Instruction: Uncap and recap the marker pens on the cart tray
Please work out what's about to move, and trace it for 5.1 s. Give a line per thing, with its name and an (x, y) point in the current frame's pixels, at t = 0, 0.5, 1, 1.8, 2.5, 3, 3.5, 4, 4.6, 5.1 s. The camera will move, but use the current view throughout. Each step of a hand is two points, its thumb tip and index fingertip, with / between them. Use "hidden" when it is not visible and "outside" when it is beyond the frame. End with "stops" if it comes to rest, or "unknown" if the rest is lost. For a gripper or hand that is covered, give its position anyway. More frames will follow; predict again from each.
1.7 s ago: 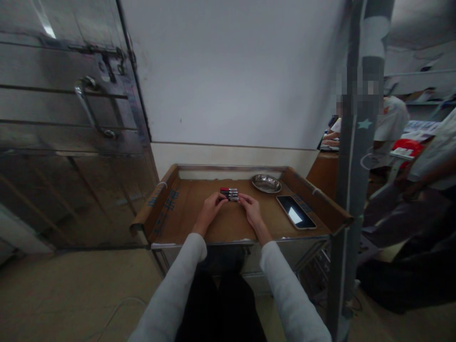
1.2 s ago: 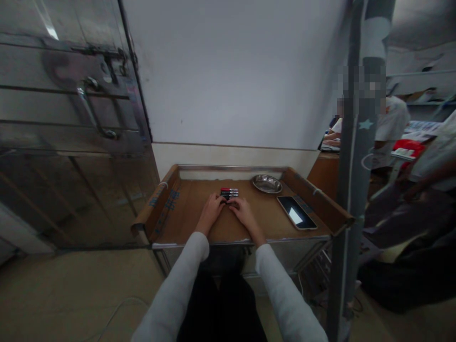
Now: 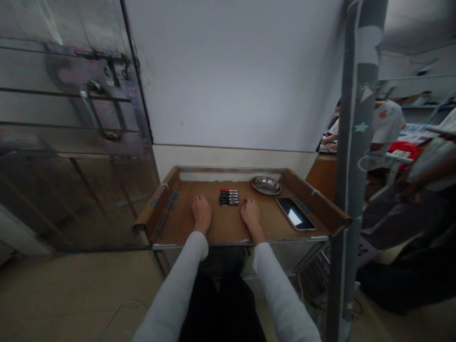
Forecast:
left hand: (205, 200)/(206, 199) (205, 201)/(207, 199) (208, 201)/(209, 198) (225, 203)/(226, 203) (227, 204)/(230, 204) (227, 203)/(230, 203) (227, 206)/(230, 201) (230, 208)/(231, 203) (229, 204)/(231, 202) (228, 203)/(230, 200)
right hand: (246, 203)/(244, 200) (245, 204)/(243, 197) (245, 202)/(241, 200) (236, 202)/(234, 202) (233, 205)/(228, 203) (234, 206)/(227, 200) (241, 203)/(239, 201) (246, 204)/(244, 204) (241, 203)/(238, 202) (235, 204)/(232, 197)

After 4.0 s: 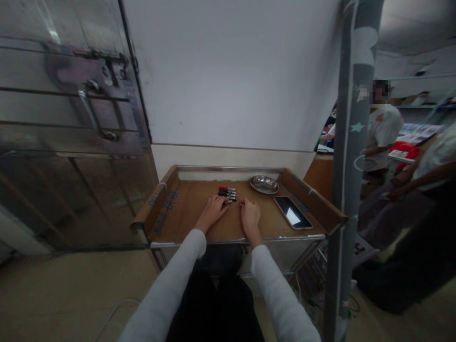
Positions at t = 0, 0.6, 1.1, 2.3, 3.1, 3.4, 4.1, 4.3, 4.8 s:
black-capped marker pen: (227, 200) (225, 201) (223, 199) (202, 192) stops
right hand: (244, 204)/(242, 203) (238, 202)/(236, 201) (233, 204)/(230, 196) (233, 203)/(234, 202) (233, 203)/(229, 203) (232, 203)/(229, 203) (230, 203)/(226, 202) (233, 202)/(230, 201) (238, 203)/(236, 202)

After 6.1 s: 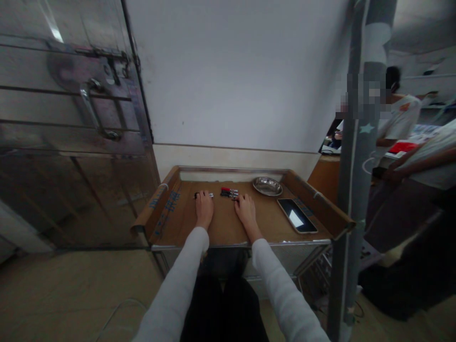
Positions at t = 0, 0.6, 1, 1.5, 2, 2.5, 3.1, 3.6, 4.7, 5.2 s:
black-capped marker pen: (229, 196) (229, 196) (228, 197) (229, 201) (223, 198) (206, 199) stops
black-capped marker pen: (229, 192) (229, 192) (229, 192) (229, 192) (229, 192) (229, 192) (229, 192) (229, 192) (233, 200) (232, 201)
left hand: (208, 197)/(208, 196) (225, 199)/(225, 198) (225, 199)/(228, 200) (232, 203)/(232, 199) (227, 200)/(228, 199) (209, 198)/(209, 199) (219, 198)/(221, 195) (223, 194)/(224, 193) (235, 201)/(235, 199) (233, 202)/(234, 201)
right hand: (238, 202)/(238, 200) (236, 198)/(235, 198) (232, 200)/(229, 198) (244, 200)/(242, 200) (234, 203)/(232, 190) (239, 201)/(237, 195) (235, 196)/(237, 196) (233, 195)/(233, 194) (246, 198)/(243, 197) (243, 198)/(240, 198)

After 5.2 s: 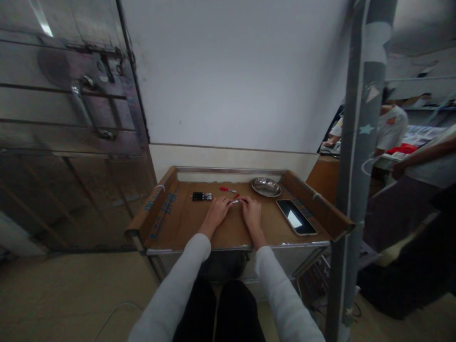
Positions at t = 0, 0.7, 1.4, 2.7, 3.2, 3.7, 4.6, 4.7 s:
red-capped marker pen: (228, 190) (228, 190) (228, 190) (228, 190) (228, 190) (229, 190) (229, 203) (230, 203)
black-capped marker pen: (231, 202) (224, 201) (204, 199) stops
left hand: (231, 203)/(233, 202) (225, 201)/(226, 199) (206, 202)/(206, 198) (229, 196)/(231, 196) (229, 196)/(231, 196) (230, 194)/(235, 193) (229, 204)/(228, 204) (229, 204)/(229, 204)
right hand: (242, 199)/(239, 199) (233, 208)/(235, 187) (240, 200)/(237, 196) (238, 197)/(238, 197) (239, 197)/(237, 197) (236, 198)/(233, 197) (239, 204)/(238, 204) (239, 204)/(237, 203)

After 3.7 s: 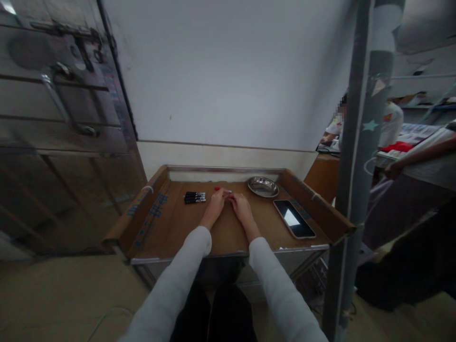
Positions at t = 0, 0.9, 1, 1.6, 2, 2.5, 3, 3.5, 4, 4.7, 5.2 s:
red-capped marker pen: (224, 191) (224, 205) (225, 205) (218, 203) (199, 204) (194, 205) (194, 205) (196, 205) (219, 202) (222, 198) (215, 193)
left hand: (225, 195)/(230, 194) (224, 206)/(223, 206) (224, 206)/(224, 205) (219, 205)/(222, 203) (199, 206)/(203, 204) (210, 211)/(214, 210) (211, 213)/(215, 214) (201, 208)/(201, 204) (221, 207)/(222, 206) (221, 196)/(221, 193) (210, 194)/(211, 191)
right hand: (231, 199)/(228, 198) (235, 206)/(233, 205) (234, 206)/(232, 205) (228, 213)/(227, 192) (231, 210)/(231, 195) (232, 210)/(228, 205) (233, 210)/(228, 207) (234, 209)/(229, 207) (226, 198)/(223, 202) (230, 194)/(226, 194) (229, 195)/(229, 194)

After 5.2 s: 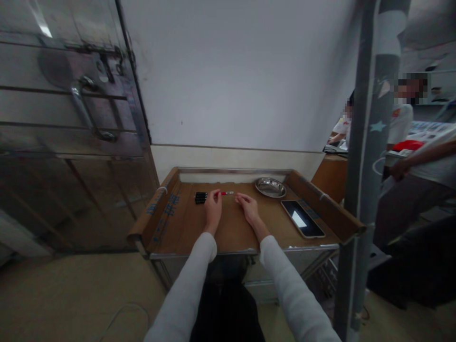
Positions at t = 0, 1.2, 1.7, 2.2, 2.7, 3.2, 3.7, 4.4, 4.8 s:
black-capped marker pen: (201, 202) (201, 202) (206, 201) (211, 203) (223, 204) (229, 200) (224, 200) (229, 202) (231, 202)
left hand: (219, 194)/(220, 191) (227, 198)/(229, 199) (209, 203)/(210, 200) (214, 204)/(214, 203) (227, 203)/(226, 200) (226, 201)/(227, 196) (218, 197)/(218, 193) (225, 204)/(229, 204) (229, 206)/(230, 204)
right hand: (238, 195)/(238, 194) (239, 199)/(237, 199) (238, 199)/(237, 201) (231, 198)/(231, 196) (231, 200)/(227, 201) (235, 197)/(232, 196) (236, 199)/(237, 196) (233, 209)/(233, 209) (236, 204)/(234, 205)

